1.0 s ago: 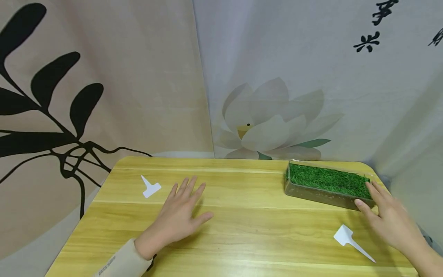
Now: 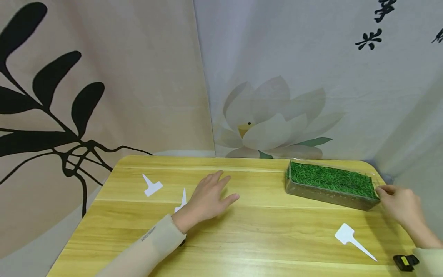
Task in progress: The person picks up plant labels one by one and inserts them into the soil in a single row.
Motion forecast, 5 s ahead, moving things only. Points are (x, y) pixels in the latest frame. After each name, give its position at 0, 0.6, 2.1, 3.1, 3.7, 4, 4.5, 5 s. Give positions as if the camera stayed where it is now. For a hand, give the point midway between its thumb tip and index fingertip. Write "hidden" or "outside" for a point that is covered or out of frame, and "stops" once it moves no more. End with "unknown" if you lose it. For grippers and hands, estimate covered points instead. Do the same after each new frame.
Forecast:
clear rectangular planter with green turf: (332, 185) (325, 184) (311, 185) (293, 189) (286, 192) (283, 194) (278, 198) (274, 202)
left hand: (231, 186) (247, 183) (263, 176) (246, 182) (238, 186) (234, 189) (228, 194) (224, 198)
right hand: (376, 187) (367, 187) (350, 187) (333, 189) (325, 192) (322, 195) (317, 199) (313, 204)

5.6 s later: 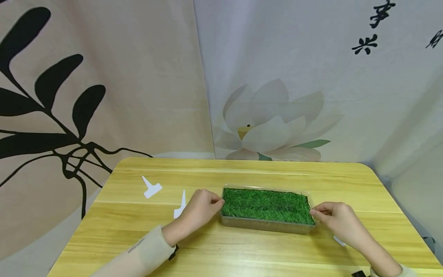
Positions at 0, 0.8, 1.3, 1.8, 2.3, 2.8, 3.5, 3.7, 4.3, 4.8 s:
clear rectangular planter with green turf: (267, 209) (260, 217) (258, 221) (255, 224) stops
white T-shaped plant label: (341, 242) (341, 242) (341, 242) (341, 242) (341, 242) (341, 242) (343, 237) (344, 236) (343, 231) (344, 233)
left hand: (218, 208) (209, 218) (208, 223) (202, 226) stops
right hand: (306, 211) (302, 221) (302, 225) (299, 228) (297, 228) (324, 217) (334, 238) (335, 236) (337, 228) (339, 228)

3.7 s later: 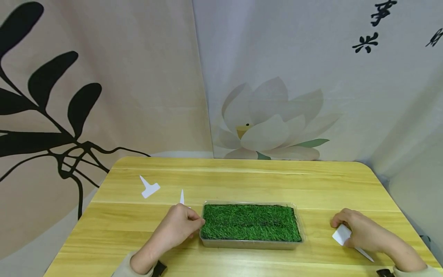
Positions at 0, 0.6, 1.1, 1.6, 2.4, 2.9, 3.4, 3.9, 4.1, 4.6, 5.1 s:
white T-shaped plant label: (344, 237) (343, 232) (344, 233) (344, 231) (340, 210) (338, 196) (330, 191) (315, 196) (309, 198) (292, 206) (287, 211)
right hand: (334, 235) (336, 228) (338, 227) (337, 226) (337, 204) (342, 192) (337, 189) (323, 194) (316, 196) (299, 205) (292, 209)

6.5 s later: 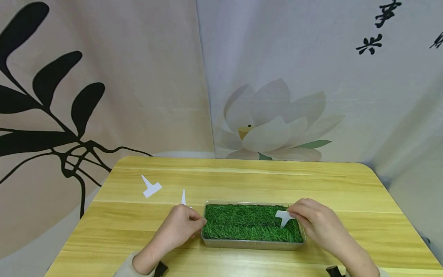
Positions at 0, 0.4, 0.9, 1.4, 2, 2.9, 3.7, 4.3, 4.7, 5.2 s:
left hand: (200, 227) (200, 227) (200, 227) (201, 227) (201, 226) (201, 227) (197, 216) (184, 203) (186, 209) (182, 211)
right hand: (286, 214) (283, 217) (283, 217) (284, 217) (288, 213) (300, 222) stops

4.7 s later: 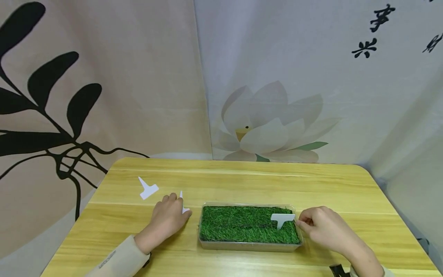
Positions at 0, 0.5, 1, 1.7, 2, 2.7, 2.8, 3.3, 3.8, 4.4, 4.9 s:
white T-shaped plant label: (183, 208) (186, 199) (178, 202) (174, 206) (172, 204) (172, 202) (172, 201) (172, 197) (173, 191) (180, 180) (191, 177)
left hand: (183, 211) (179, 213) (177, 197) (168, 200) (170, 204) (169, 203) (169, 203) (169, 192) (168, 186) (175, 178) (183, 175)

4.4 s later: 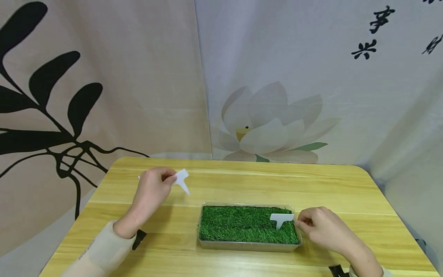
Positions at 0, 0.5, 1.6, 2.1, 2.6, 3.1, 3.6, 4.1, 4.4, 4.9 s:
white T-shaped plant label: (180, 179) (190, 176) (220, 196) (229, 203) (236, 209) (240, 214) (242, 216) (245, 217) (247, 217) (249, 218)
left hand: (175, 177) (183, 175) (212, 194) (222, 201) (229, 207) (233, 211) (237, 213) (240, 215) (243, 214) (246, 215)

